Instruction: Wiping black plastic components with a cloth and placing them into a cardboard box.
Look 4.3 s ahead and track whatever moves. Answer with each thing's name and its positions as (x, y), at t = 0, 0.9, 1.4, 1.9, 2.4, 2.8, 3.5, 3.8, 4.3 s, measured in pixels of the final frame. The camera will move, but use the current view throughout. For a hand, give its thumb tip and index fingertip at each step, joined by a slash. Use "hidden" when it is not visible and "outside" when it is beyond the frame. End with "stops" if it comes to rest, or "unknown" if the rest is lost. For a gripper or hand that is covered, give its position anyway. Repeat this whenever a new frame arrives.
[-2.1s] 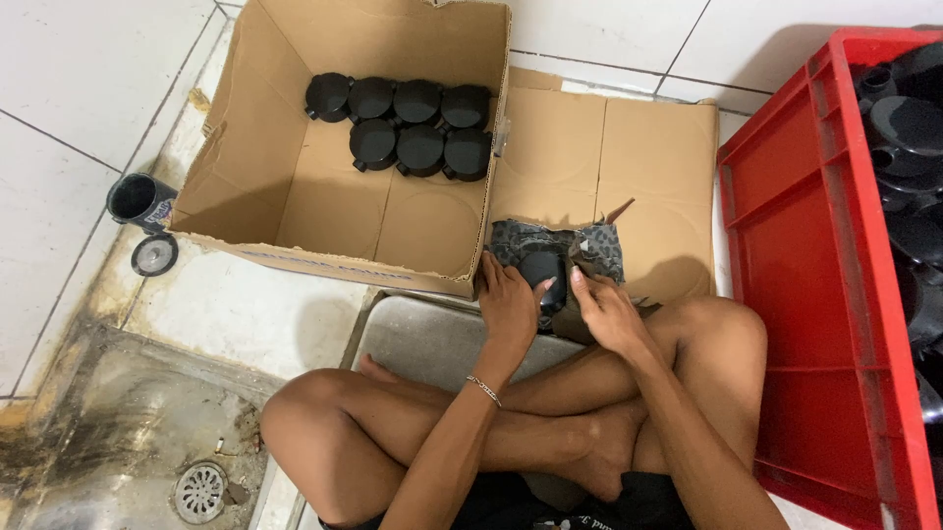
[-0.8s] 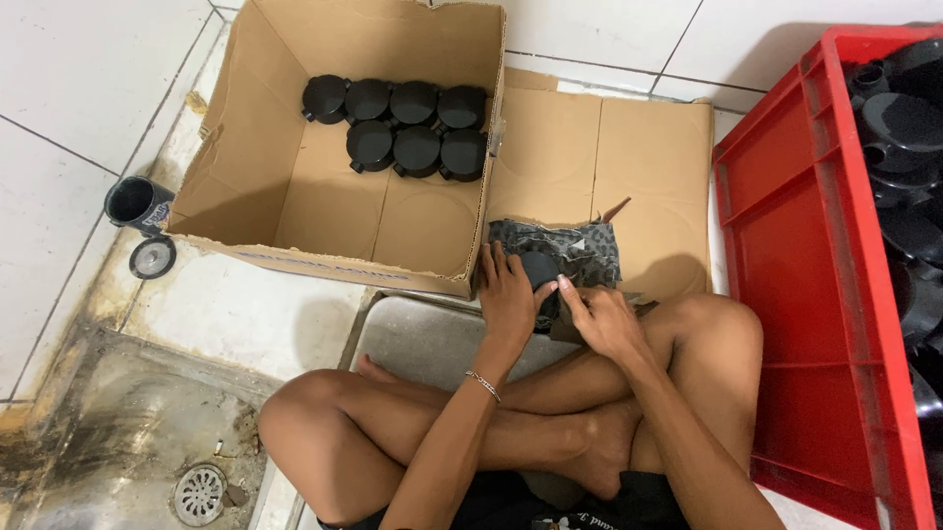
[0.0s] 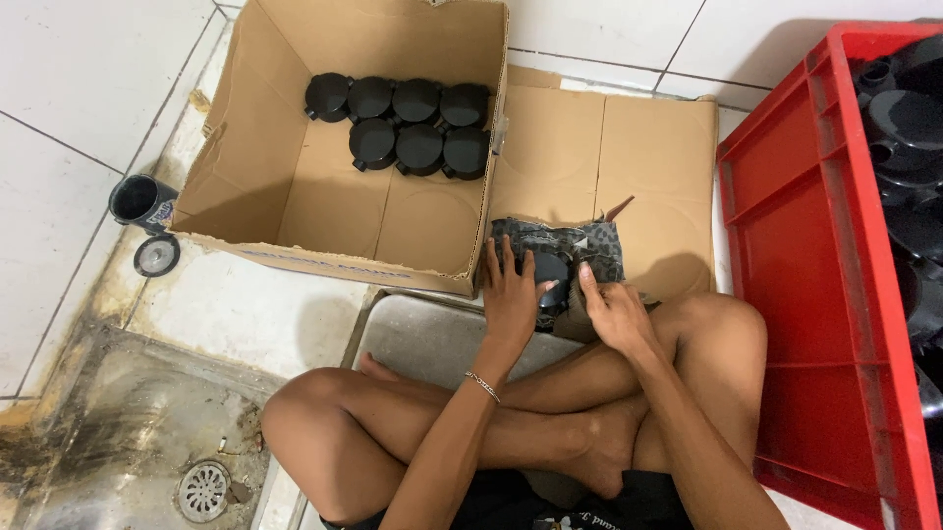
brown wiping cloth: (586, 297) (577, 267) (572, 269) (566, 268) (581, 295) (564, 272) (578, 289) (565, 273) (567, 287)
left hand: (553, 282)/(528, 256) (559, 285)/(513, 264) (556, 316)/(519, 269) (545, 316)/(520, 272) (537, 309)/(516, 270) (538, 312)/(517, 271) (536, 311)/(517, 271) (536, 308)/(519, 273) (529, 296)/(518, 268)
right hand: (587, 265)/(602, 323) (570, 266)/(558, 267) (558, 284)/(555, 269) (540, 294)/(545, 273) (540, 327)/(551, 303) (529, 296)/(542, 275) (534, 322)/(556, 296) (526, 297)/(538, 276) (535, 319)/(552, 299)

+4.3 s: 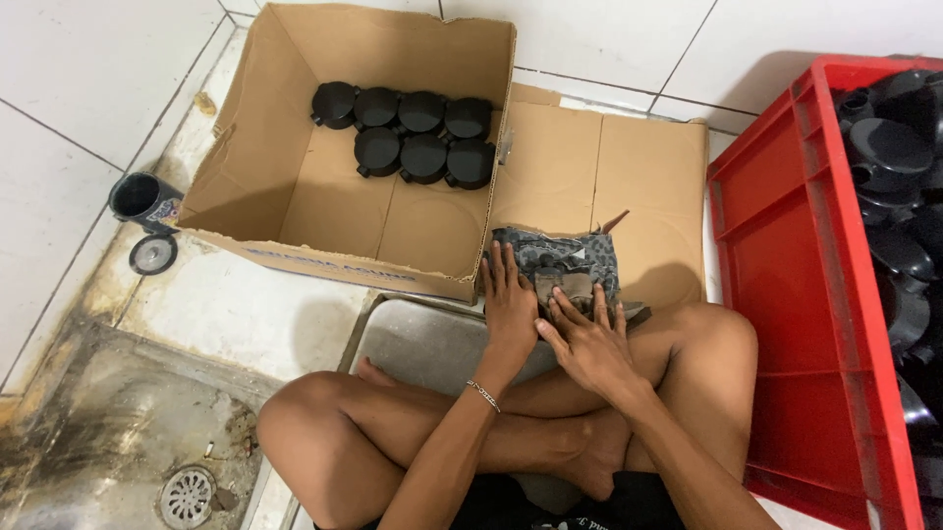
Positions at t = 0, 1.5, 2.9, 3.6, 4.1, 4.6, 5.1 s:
left hand: (529, 304)/(519, 276) (537, 307)/(524, 279) (548, 320)/(526, 279) (530, 305)/(521, 280) (546, 314)/(526, 279) (530, 315)/(522, 281) (535, 306)/(526, 278)
right hand: (537, 324)/(552, 306) (531, 305)/(534, 293) (549, 329)/(569, 308) (523, 335)/(533, 313) (537, 307)/(557, 289) (523, 341)/(535, 311) (530, 312)/(551, 289)

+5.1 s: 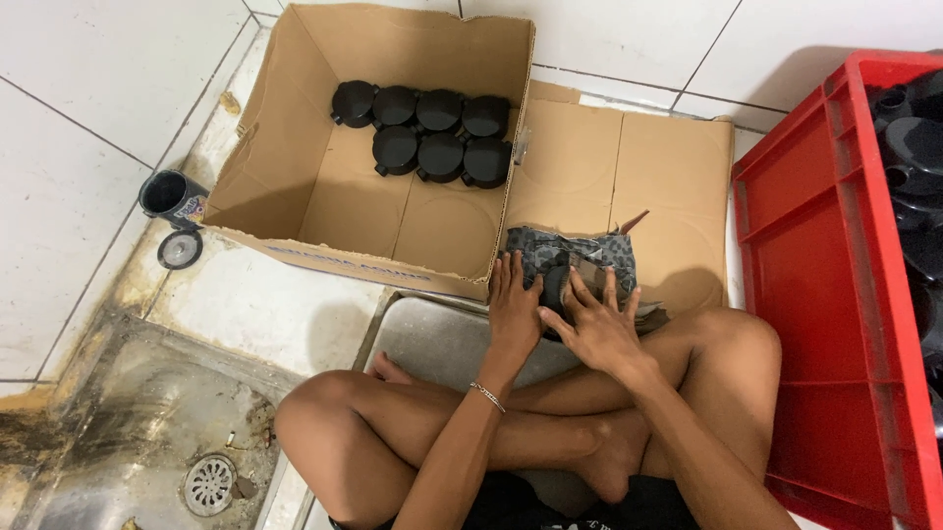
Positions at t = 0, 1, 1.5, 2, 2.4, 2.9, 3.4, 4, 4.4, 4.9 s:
round black plastic component: (554, 291) (564, 289) (568, 294) (560, 273) (465, 212) (360, 141) (329, 115) (335, 135) (339, 133) (346, 140)
brown wiping cloth: (591, 284) (601, 321) stops
left hand: (548, 307)/(539, 279) (569, 320)/(556, 264) (566, 329)/(553, 271) (569, 313)/(536, 245) (480, 256)/(438, 185) (375, 189)/(343, 129) (342, 158)/(316, 113) (330, 164)/(318, 133) (337, 169)/(333, 141) (340, 169)/(336, 142)
right hand: (543, 313)/(564, 290) (577, 286)/(603, 276) (596, 278)/(607, 278) (592, 250)/(584, 228) (475, 256)/(476, 171) (387, 178)/(366, 117) (349, 140)/(324, 91) (355, 146)/(328, 121) (354, 151)/(338, 128) (353, 144)/(345, 115)

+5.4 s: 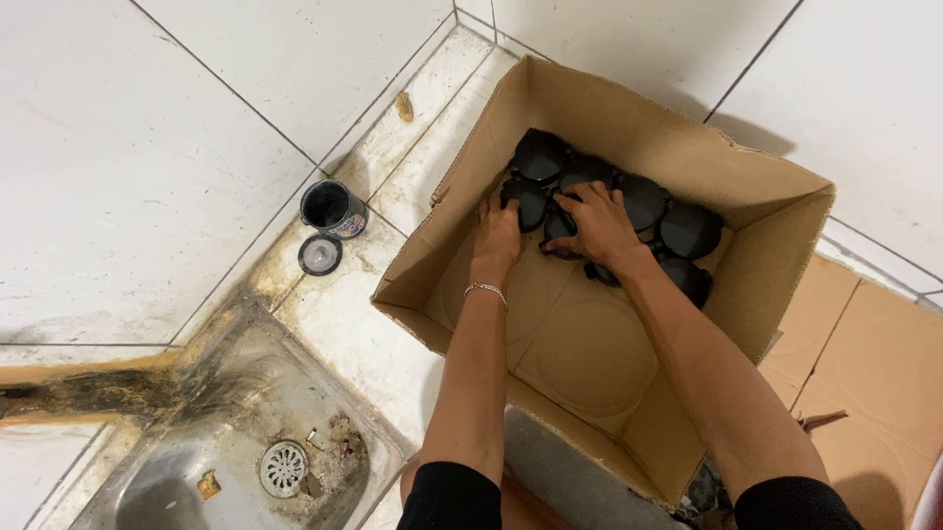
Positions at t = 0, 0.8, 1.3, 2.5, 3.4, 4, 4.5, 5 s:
left hand: (521, 239)/(513, 205) (550, 277)/(540, 248) (617, 336)/(607, 329) outside outside outside outside outside
right hand: (549, 248)/(555, 200) (599, 261)/(598, 234) (652, 310)/(654, 322) outside outside outside outside outside

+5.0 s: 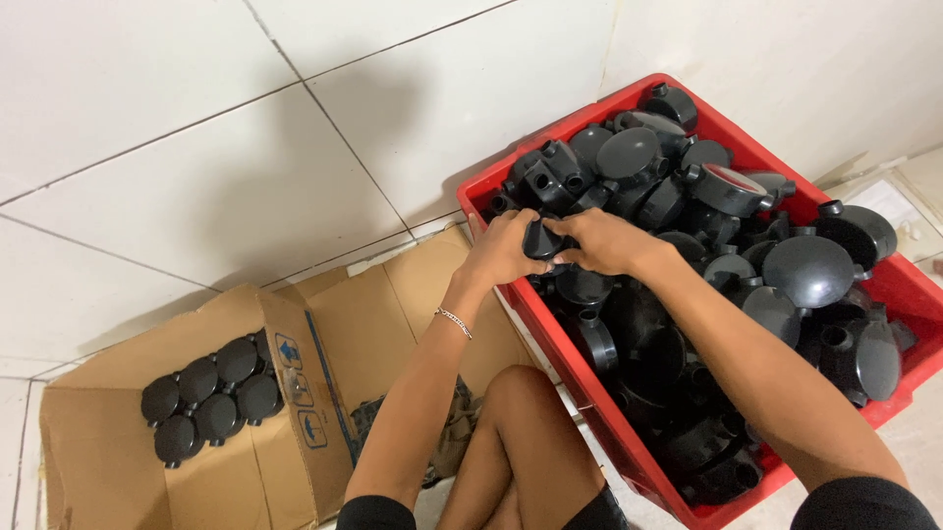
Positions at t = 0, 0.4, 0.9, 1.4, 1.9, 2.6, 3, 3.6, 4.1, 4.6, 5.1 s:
brown wiping cloth: (452, 437) (452, 437) (452, 437) (452, 437) (452, 437) (452, 437) (448, 441) (448, 426) (435, 421) (417, 440) (431, 433)
round black plastic component: (544, 238) (522, 253) (429, 323) (394, 404) (392, 446) (397, 456) (401, 454) stops
left hand: (545, 273)/(538, 221) (526, 288)/(516, 243) (436, 357)/(419, 320) (406, 428)/(384, 398) (404, 457)/(388, 439) (403, 458)/(372, 448) (419, 464)/(375, 447) (430, 468)/(378, 444) (433, 474)/(387, 443) stops
right hand: (552, 261)/(547, 232) (531, 280)/(527, 252) (444, 343)/(436, 320) (412, 431)/(395, 399) (410, 472)/(391, 432) (406, 470)/(411, 424) (442, 487)/(418, 425) (437, 430)/(432, 399) (422, 438)/(410, 425) (404, 470)/(380, 461) (427, 465)/(411, 462)

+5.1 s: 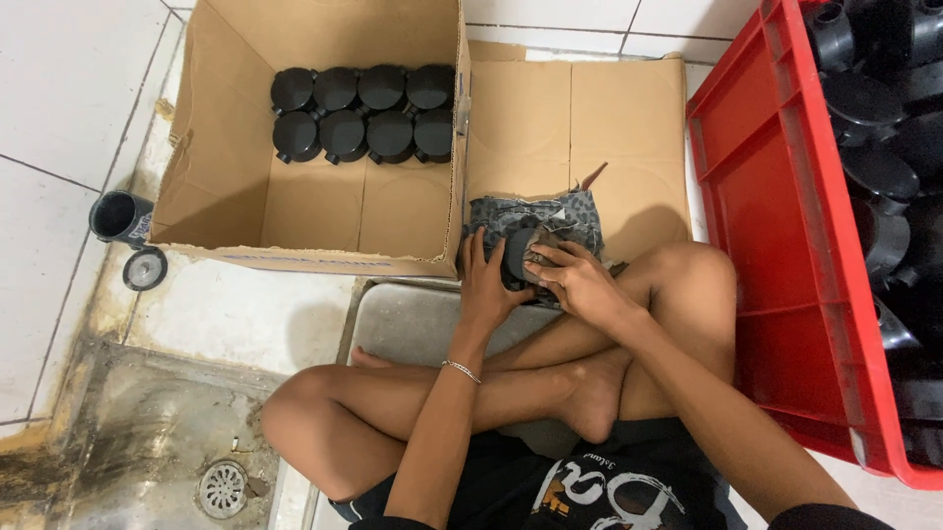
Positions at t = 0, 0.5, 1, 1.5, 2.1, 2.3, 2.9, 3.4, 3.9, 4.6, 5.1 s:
brown wiping cloth: (548, 256) (534, 236) (535, 253) (532, 232) (545, 245) (543, 235) (523, 248) (540, 238) (529, 252) (519, 239) (546, 258)
right hand: (541, 278)/(525, 268) (526, 244)/(519, 213) (530, 284)/(521, 275) (523, 244)/(514, 229) (545, 271)/(540, 257) (540, 245)/(538, 239) (519, 290)/(512, 274) (514, 264)/(528, 236) (511, 307)/(516, 274) (494, 271)/(505, 248) (519, 305)/(527, 271)

